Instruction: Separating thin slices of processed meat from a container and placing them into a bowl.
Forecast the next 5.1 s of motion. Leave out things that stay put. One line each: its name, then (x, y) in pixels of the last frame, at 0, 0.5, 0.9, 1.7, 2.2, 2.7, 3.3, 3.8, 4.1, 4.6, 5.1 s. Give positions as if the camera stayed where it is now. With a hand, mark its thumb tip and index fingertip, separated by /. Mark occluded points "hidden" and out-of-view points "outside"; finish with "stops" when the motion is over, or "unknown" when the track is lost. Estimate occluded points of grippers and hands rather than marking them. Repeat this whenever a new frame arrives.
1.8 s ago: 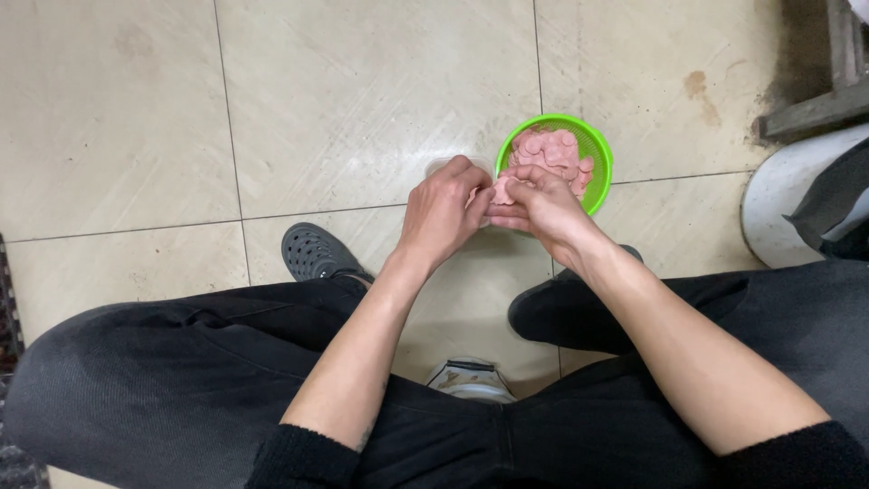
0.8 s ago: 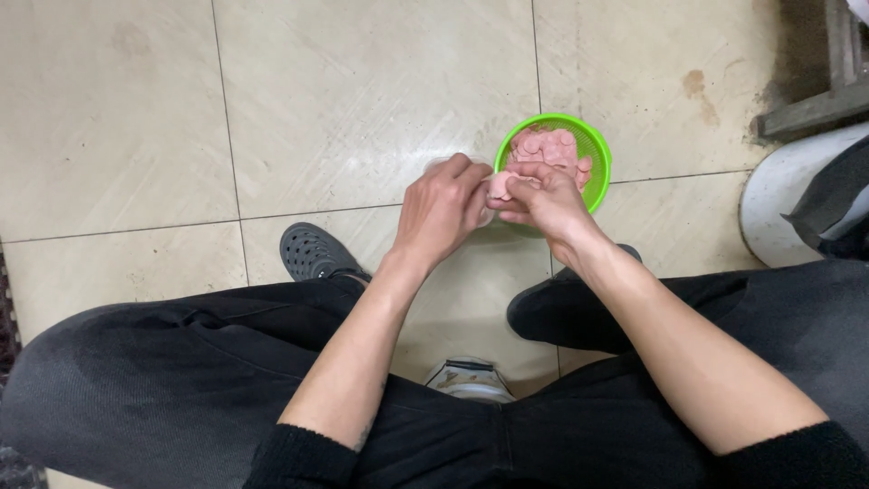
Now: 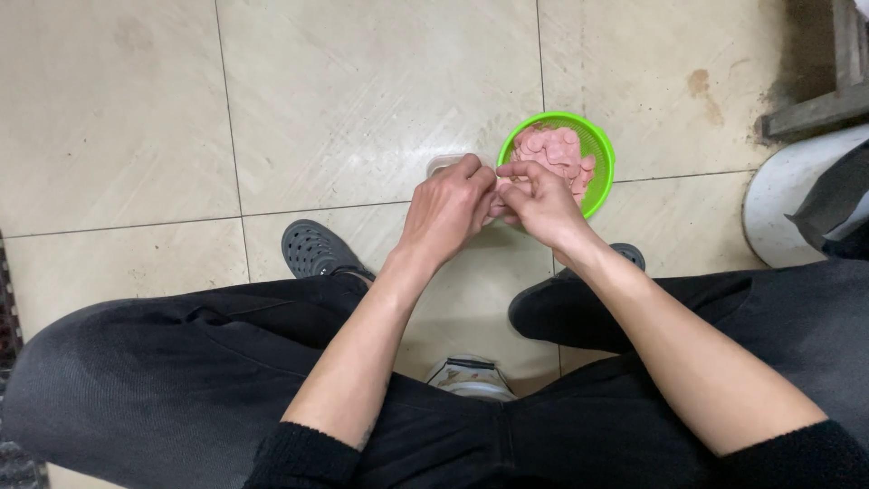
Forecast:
handful of pink meat slices: (502, 192) (511, 176) (502, 186) (508, 179) (501, 180) (496, 191) (505, 182) (496, 183) hidden hidden hidden
left hand: (491, 191)/(485, 195) (461, 180)/(459, 184) (488, 181)/(492, 174) (477, 176)/(469, 179) (462, 181)/(455, 190) (486, 184)/(476, 190) (453, 181)/(446, 190) (483, 187)/(486, 185) (464, 183)/(465, 183) (459, 182)/(450, 194) (457, 182)/(453, 192)
right hand: (503, 187)/(499, 171) (521, 178)/(515, 168) (510, 182)/(502, 176) (519, 175)/(511, 171) (512, 186)/(507, 176) (503, 191)/(494, 182) (513, 180)/(508, 171) (506, 182)/(501, 172) (513, 178)/(509, 168) (588, 129)/(583, 121) (564, 161)/(578, 135)

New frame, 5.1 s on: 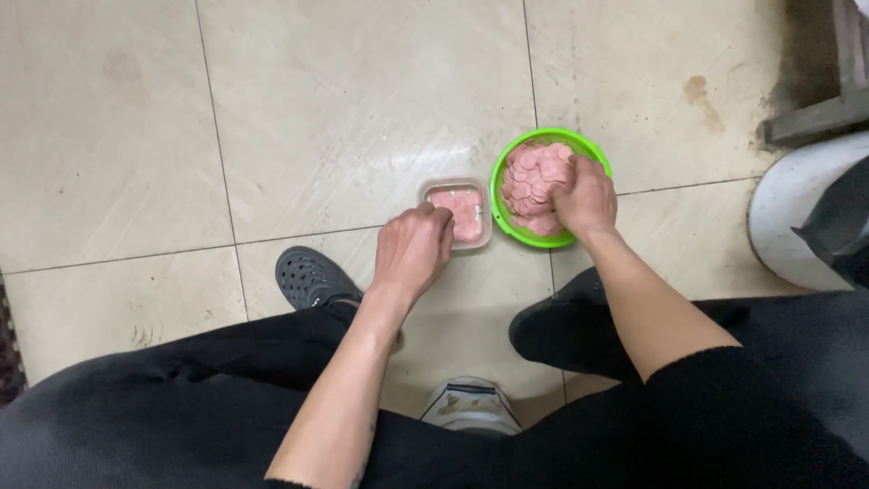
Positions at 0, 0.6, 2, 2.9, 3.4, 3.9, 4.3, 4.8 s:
handful of pink meat slices: hidden (529, 161) (532, 166) (485, 220) (494, 210) (476, 221) (488, 214) (484, 216)
left hand: (446, 224)/(442, 232) (452, 230)/(450, 236) (464, 229)/(465, 224) (470, 212)/(474, 211) (453, 220)/(458, 220) (464, 212)/(466, 200) (447, 201)/(446, 203) (462, 214)/(466, 199)
right hand: (558, 190)/(572, 162) (518, 171)/(528, 156) (543, 156)/(544, 156) (489, 210)/(481, 209) (500, 199)/(491, 200) (481, 212)/(471, 207) (493, 209)/(483, 194) (487, 217)/(480, 189)

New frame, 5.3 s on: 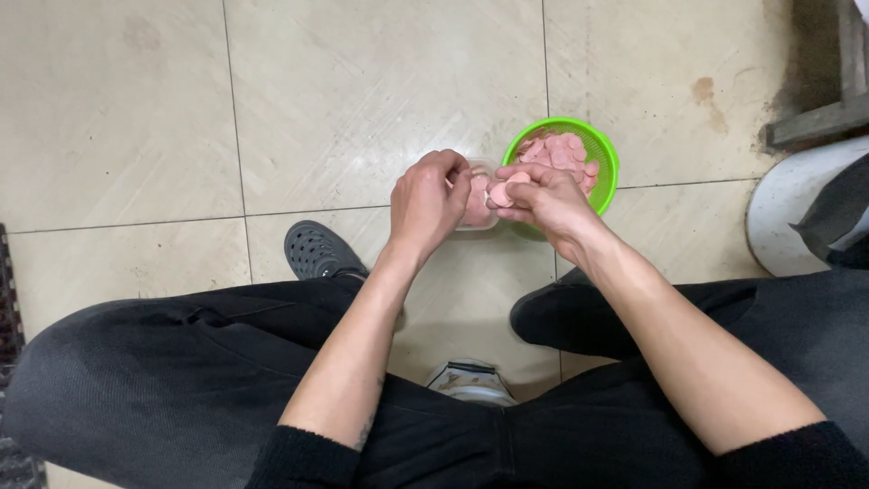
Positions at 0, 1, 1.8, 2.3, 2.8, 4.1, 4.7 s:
left hand: (465, 180)/(464, 179) (489, 184)/(485, 185) (466, 181)/(470, 180) (485, 189)/(486, 186) (491, 191)/(494, 198) (469, 186)/(473, 190) (479, 183)/(484, 178)

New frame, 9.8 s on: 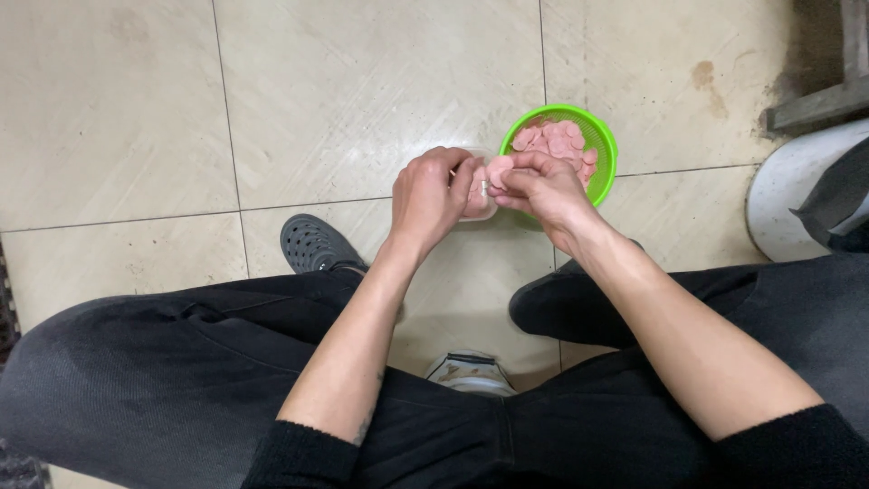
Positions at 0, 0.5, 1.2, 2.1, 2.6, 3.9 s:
left hand: (467, 164)/(473, 167) (491, 172)/(490, 190) (480, 177)/(477, 183) (470, 176)/(469, 179) (486, 177)/(497, 161) (482, 173)/(481, 172)
right hand: (504, 175)/(503, 163) (503, 176)/(500, 162) (511, 161)/(506, 165) (518, 158)/(514, 162) (501, 166)/(493, 172) (498, 173)/(488, 167)

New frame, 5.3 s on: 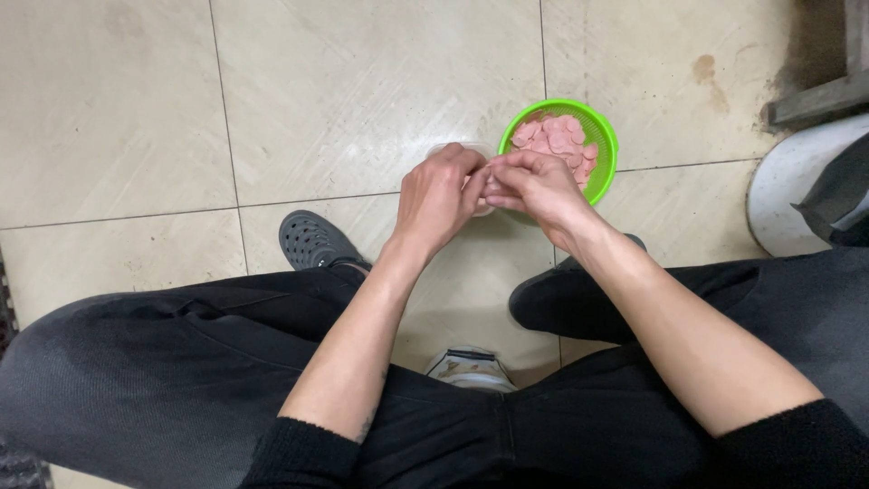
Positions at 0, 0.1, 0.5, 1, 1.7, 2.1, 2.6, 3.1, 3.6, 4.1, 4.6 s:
left hand: (484, 169)/(482, 173) (479, 167)/(477, 172) (470, 167)/(470, 164) (485, 177)/(487, 169) (470, 165)/(472, 164) (485, 168)/(489, 162) (484, 168)/(489, 167) (459, 170)/(468, 165) (458, 174)/(458, 173) (458, 167)/(458, 163) (466, 186)/(465, 185)
right hand: (498, 171)/(491, 164) (497, 172)/(489, 167) (506, 169)/(502, 155) (505, 182)/(494, 151) (518, 167)/(510, 148) (511, 173)/(502, 144) (497, 179)/(489, 140) (514, 160)/(512, 144) (527, 153)/(526, 141) (577, 151)/(577, 140) (553, 154)/(571, 128)

